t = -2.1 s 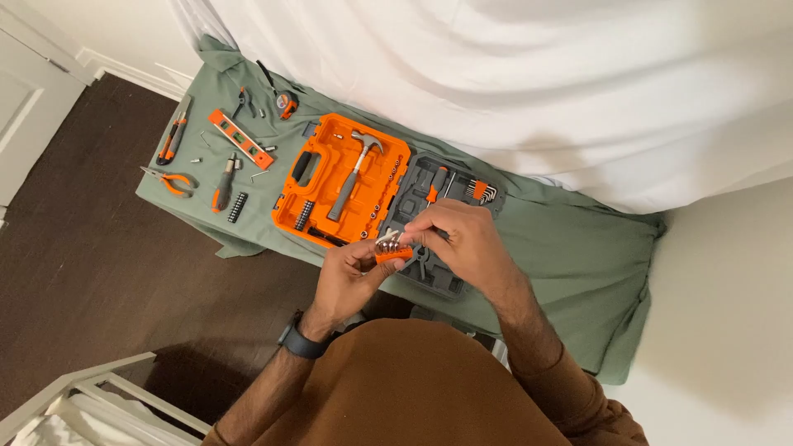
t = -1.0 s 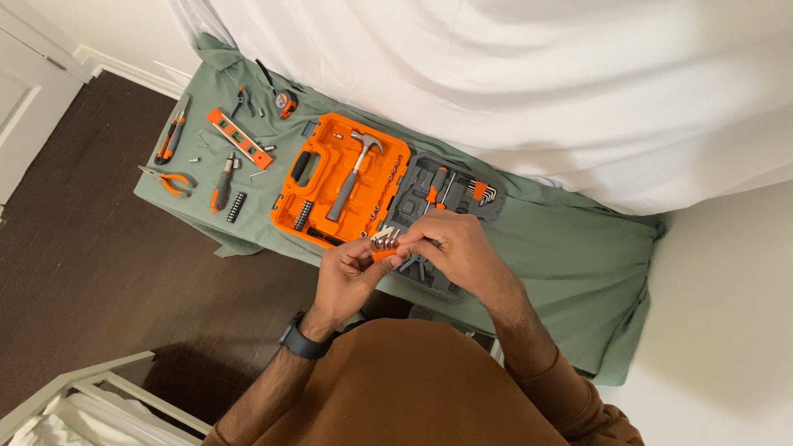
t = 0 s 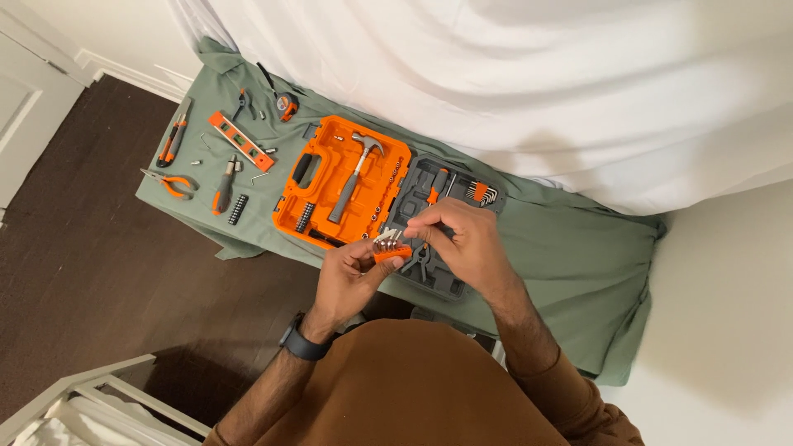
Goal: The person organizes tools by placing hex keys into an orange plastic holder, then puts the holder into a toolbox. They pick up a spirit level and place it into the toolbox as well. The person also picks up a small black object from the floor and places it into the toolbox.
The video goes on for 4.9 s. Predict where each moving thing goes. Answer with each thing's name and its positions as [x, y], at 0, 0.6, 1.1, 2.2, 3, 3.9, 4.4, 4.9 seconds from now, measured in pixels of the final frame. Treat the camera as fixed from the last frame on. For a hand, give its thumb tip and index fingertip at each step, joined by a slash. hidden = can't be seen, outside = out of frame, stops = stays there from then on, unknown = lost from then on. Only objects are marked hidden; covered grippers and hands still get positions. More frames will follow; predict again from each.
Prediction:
orange hex key holder with keys: [392, 253] [389, 259] [393, 258] [392, 247] [382, 245] [384, 248] [377, 247] [386, 250]
right hand: [411, 224]/[408, 224] [407, 232]/[405, 232] [410, 231]/[408, 230] [403, 223]/[403, 223] [398, 235]/[399, 237] [396, 235]/[397, 231] [391, 253]/[397, 241] [384, 266]/[389, 268]

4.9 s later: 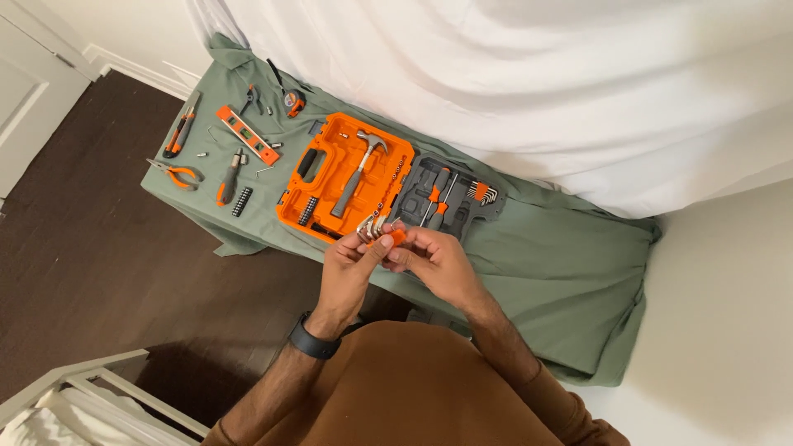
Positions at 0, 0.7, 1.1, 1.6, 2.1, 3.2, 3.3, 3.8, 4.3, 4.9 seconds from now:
orange hex key holder with keys: [390, 237] [394, 256] [400, 264] [349, 274] [274, 280] [202, 247] [210, 232] [285, 230] [304, 211] [312, 209]
left hand: [396, 236]/[398, 222] [408, 240]/[409, 247] [410, 249]/[414, 260] [339, 244]/[363, 252] [273, 254]/[287, 259] [204, 260]/[215, 231] [223, 237]/[236, 220] [280, 208]/[296, 207] [290, 192]/[312, 195] [288, 193]/[320, 194]
right hand: [388, 253]/[392, 256] [395, 267]/[403, 272] [395, 266]/[399, 275] [348, 277]/[350, 280] [273, 281]/[275, 281] [214, 245]/[220, 250] [219, 238]/[222, 249] [291, 232]/[291, 236] [379, 174]/[381, 176] [390, 172]/[397, 176]

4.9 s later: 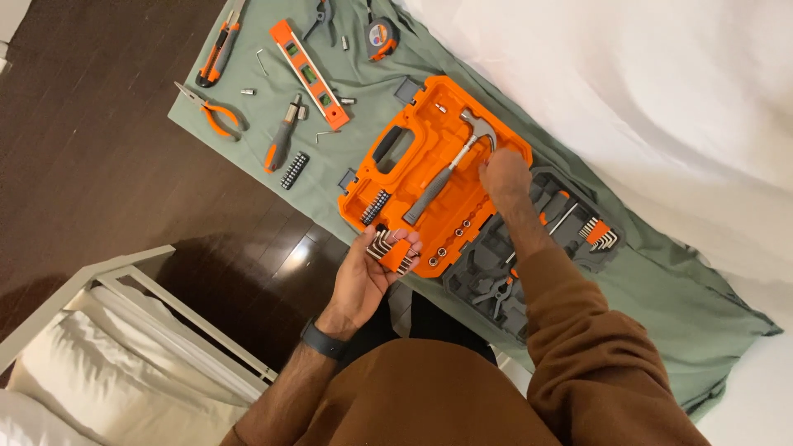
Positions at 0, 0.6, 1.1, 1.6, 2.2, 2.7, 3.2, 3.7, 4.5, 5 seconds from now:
orange hex key holder with keys: [395, 254] [392, 256] [386, 259] [384, 262] [370, 241] [361, 253] [347, 265] [347, 273] [336, 302] [332, 319]
thin silver hex key: hidden hidden hidden [478, 168] [398, 224] [387, 245] [377, 259] [381, 250] [353, 298] [350, 314]
left hand: [368, 228]/[406, 230] [364, 230]/[404, 233] [359, 231]/[398, 234] [361, 235]/[396, 237] [387, 236]/[380, 221] [382, 246]/[375, 239] [364, 246]/[359, 246] [372, 262]/[365, 259] [350, 281]/[358, 279] [352, 294]/[351, 301]
right hand: [481, 166]/[489, 175] [483, 171]/[489, 182] [475, 173]/[485, 188] [480, 177]/[479, 185] [401, 235]/[395, 240] [389, 261]/[382, 263] [379, 265]/[377, 258] [385, 251]/[383, 237] [359, 304]/[354, 293] [352, 323]/[348, 317]

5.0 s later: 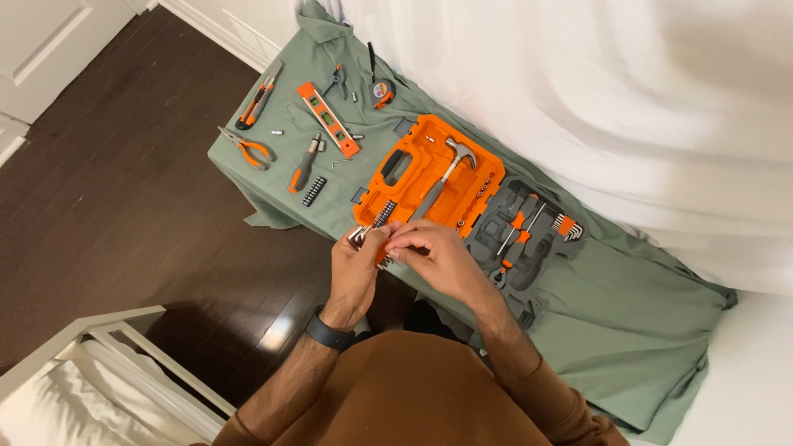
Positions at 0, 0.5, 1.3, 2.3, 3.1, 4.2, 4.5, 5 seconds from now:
orange hex key holder with keys: [375, 247] [396, 254] [411, 255] [383, 263] [394, 260] [412, 267] [402, 259] [383, 255]
thin silver hex key: [388, 245] [413, 244] [437, 250] [392, 259] [404, 257] hidden hidden hidden
left hand: [391, 225]/[390, 231] [401, 234]/[405, 232] [427, 263]/[422, 250] [396, 272]/[394, 255] [409, 270]/[405, 254] [431, 281]/[430, 259] [415, 257]/[418, 245] [396, 265]/[396, 236]
right hand: [390, 251]/[386, 250] [418, 248]/[410, 242] [449, 241]/[445, 232] [405, 252]/[392, 250] [413, 261]/[405, 251] [426, 255]/[425, 247] [415, 266]/[418, 241] [395, 271]/[404, 245]

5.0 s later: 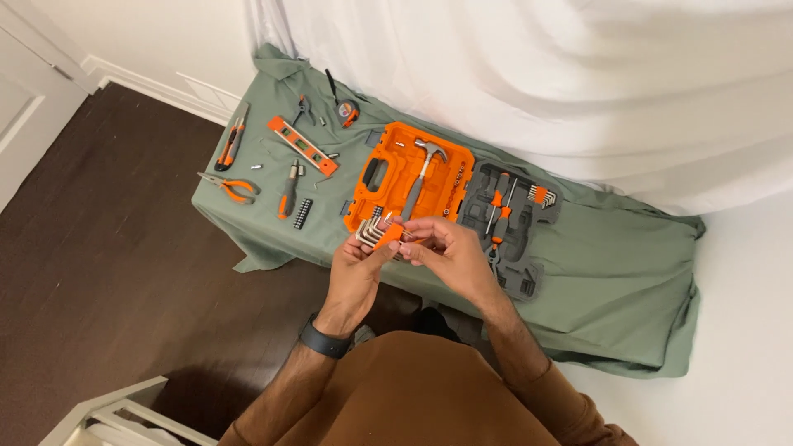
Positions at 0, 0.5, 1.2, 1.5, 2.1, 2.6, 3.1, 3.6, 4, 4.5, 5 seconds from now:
orange hex key holder with keys: [388, 237] [373, 246] [352, 264] [359, 271] [369, 262] [376, 258] [370, 267] [410, 259] [434, 244] [404, 245] [296, 247]
left hand: [402, 240]/[396, 216] [377, 242]/[379, 227] [343, 241]/[358, 244] [337, 244]/[361, 247] [379, 290]/[372, 241] [395, 269]/[390, 240] [366, 254]/[378, 246] [406, 243]/[418, 242] [431, 227]/[439, 228] [396, 229]/[408, 229] [284, 231]/[298, 229]
right hand: [401, 248]/[404, 225] [374, 261]/[380, 240] [359, 267]/[365, 256] [363, 271]/[369, 262] [372, 260]/[376, 254] [384, 256]/[388, 251] [370, 274]/[372, 274] [434, 267]/[433, 273] [523, 262]/[520, 264] [510, 231]/[505, 233] [404, 225]/[401, 224]

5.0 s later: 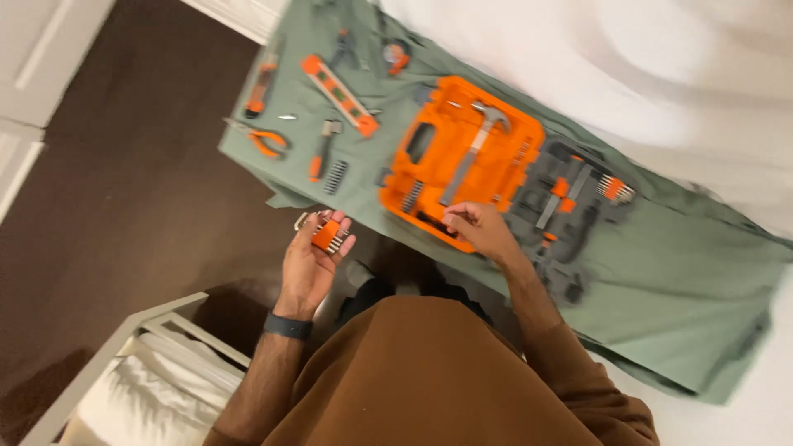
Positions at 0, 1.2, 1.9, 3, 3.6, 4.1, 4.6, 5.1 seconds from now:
orange hex key holder with keys: [325, 235] [198, 150] [187, 62] [185, 38] [197, 32] [184, 14] [206, 27] [201, 24]
silver L-shaped hex key: hidden [359, 148] [336, 123] [198, 16] outside outside outside outside
left hand: [312, 217]/[329, 215] [217, 152]/[212, 136] [207, 71]/[211, 56] [208, 46]/[212, 37] [217, 38]/[213, 42] [216, 17]/[210, 18] [227, 36]/[223, 37] [227, 26]/[209, 39]
right hand: [447, 219]/[443, 214] [362, 157]/[369, 156] [344, 133]/[348, 140] [232, 39]/[234, 39] [209, 7]/outside outside outside outside

